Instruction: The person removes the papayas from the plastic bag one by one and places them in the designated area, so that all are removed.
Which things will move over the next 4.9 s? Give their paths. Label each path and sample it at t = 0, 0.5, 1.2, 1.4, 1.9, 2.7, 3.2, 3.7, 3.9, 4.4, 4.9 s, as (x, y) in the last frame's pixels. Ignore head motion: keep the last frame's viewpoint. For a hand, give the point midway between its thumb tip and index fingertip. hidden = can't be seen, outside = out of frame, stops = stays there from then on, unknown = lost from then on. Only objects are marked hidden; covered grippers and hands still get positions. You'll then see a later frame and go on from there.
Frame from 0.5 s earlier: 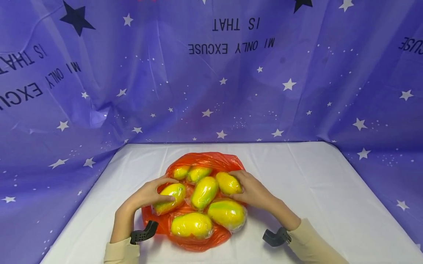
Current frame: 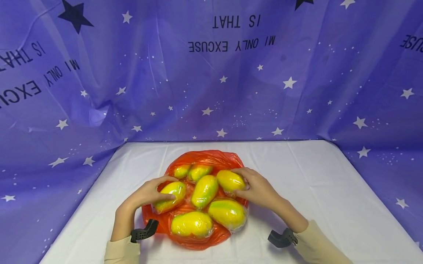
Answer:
yellow plastic-wrapped papaya: (231, 182) (233, 179) (245, 176) (249, 172) (258, 167) (263, 165) stops
right hand: (231, 182) (236, 180) (251, 178) (254, 174) (262, 171) (266, 168) (266, 170) stops

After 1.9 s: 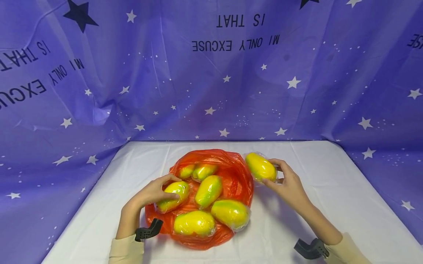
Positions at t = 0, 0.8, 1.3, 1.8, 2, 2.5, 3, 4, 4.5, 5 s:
right hand: (266, 171) (269, 169) (269, 170) (271, 171) (270, 172) (270, 173) (270, 172) (270, 171) (256, 184) (242, 197)

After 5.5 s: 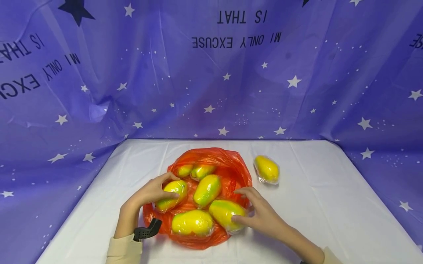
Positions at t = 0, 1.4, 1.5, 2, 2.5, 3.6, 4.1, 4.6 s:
large yellow-green plastic-wrapped papaya: (228, 213) (229, 213) (230, 213) (234, 211) (240, 204) (262, 183) (272, 174) (280, 166)
right hand: (231, 207) (230, 211) (231, 210) (235, 208) (243, 200) (268, 181) (278, 174) (287, 166)

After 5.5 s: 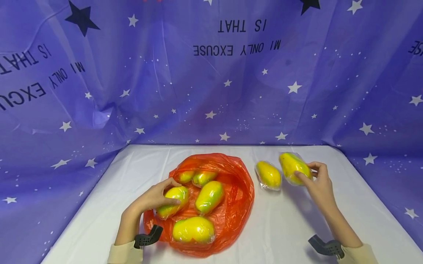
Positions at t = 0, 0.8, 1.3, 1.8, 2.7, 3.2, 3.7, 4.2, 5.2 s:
right hand: (304, 169) (300, 171) (299, 173) (298, 175) (298, 175) (298, 173) (296, 169) (278, 173) (235, 188)

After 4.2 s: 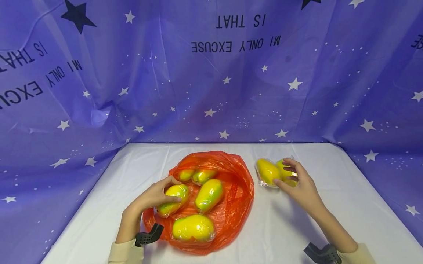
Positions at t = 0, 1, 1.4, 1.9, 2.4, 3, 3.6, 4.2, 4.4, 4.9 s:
oblong green-streaked plastic-wrapped papaya: (210, 194) (210, 194) (210, 194) (210, 194) (209, 195) (210, 195) (209, 192) (213, 191) (215, 190) (224, 188)
right hand: (278, 171) (234, 187) (225, 185) (217, 188) (211, 191) (210, 191) (212, 189) (216, 190) (219, 189) (227, 187)

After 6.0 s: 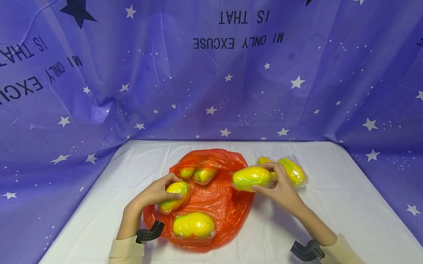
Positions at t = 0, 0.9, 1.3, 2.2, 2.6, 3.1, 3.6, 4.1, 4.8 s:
oblong green-streaked plastic-wrapped papaya: (252, 178) (278, 165) (287, 164) (304, 158) (309, 159) (308, 158) (312, 158) (319, 162) (317, 169)
right hand: (257, 177) (284, 165) (292, 162) (311, 155) (316, 157) (318, 157) (320, 158) (326, 161) (325, 168)

